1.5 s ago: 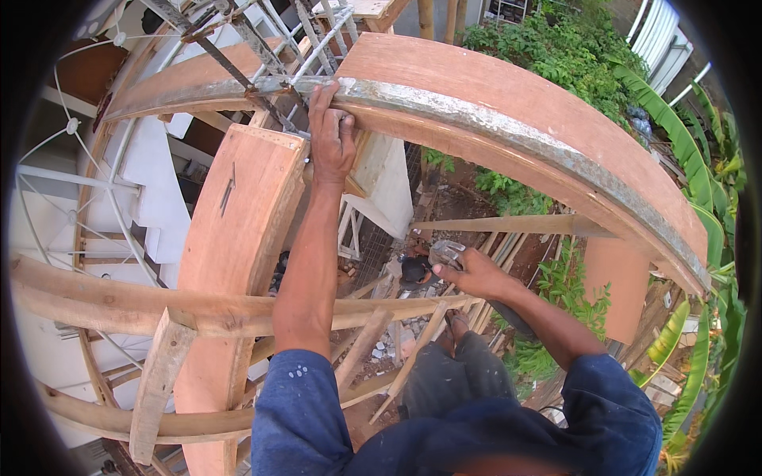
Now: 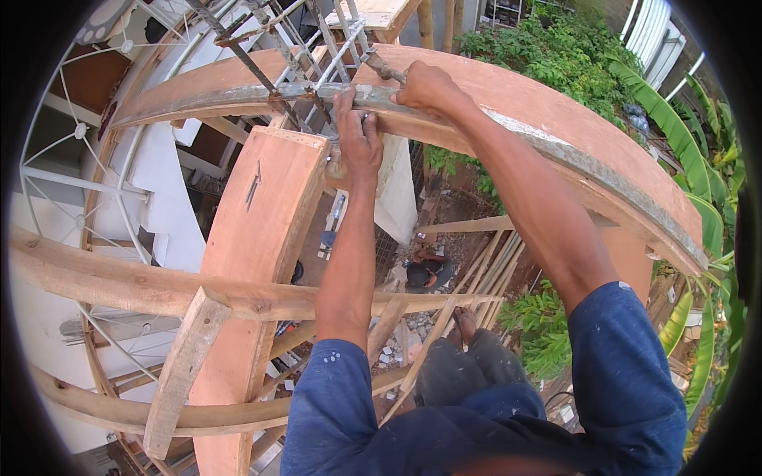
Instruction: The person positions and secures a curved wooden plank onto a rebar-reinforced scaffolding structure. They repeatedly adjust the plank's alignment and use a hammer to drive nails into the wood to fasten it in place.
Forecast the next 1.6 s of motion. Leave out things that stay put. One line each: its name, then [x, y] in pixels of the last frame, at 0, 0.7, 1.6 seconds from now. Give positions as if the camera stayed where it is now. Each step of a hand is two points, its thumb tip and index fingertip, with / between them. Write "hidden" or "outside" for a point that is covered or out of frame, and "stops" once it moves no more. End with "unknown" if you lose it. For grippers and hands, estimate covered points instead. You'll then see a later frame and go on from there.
left hand: [371, 112]/[363, 105] [241, 328]/[233, 318] [114, 378]/[115, 371]

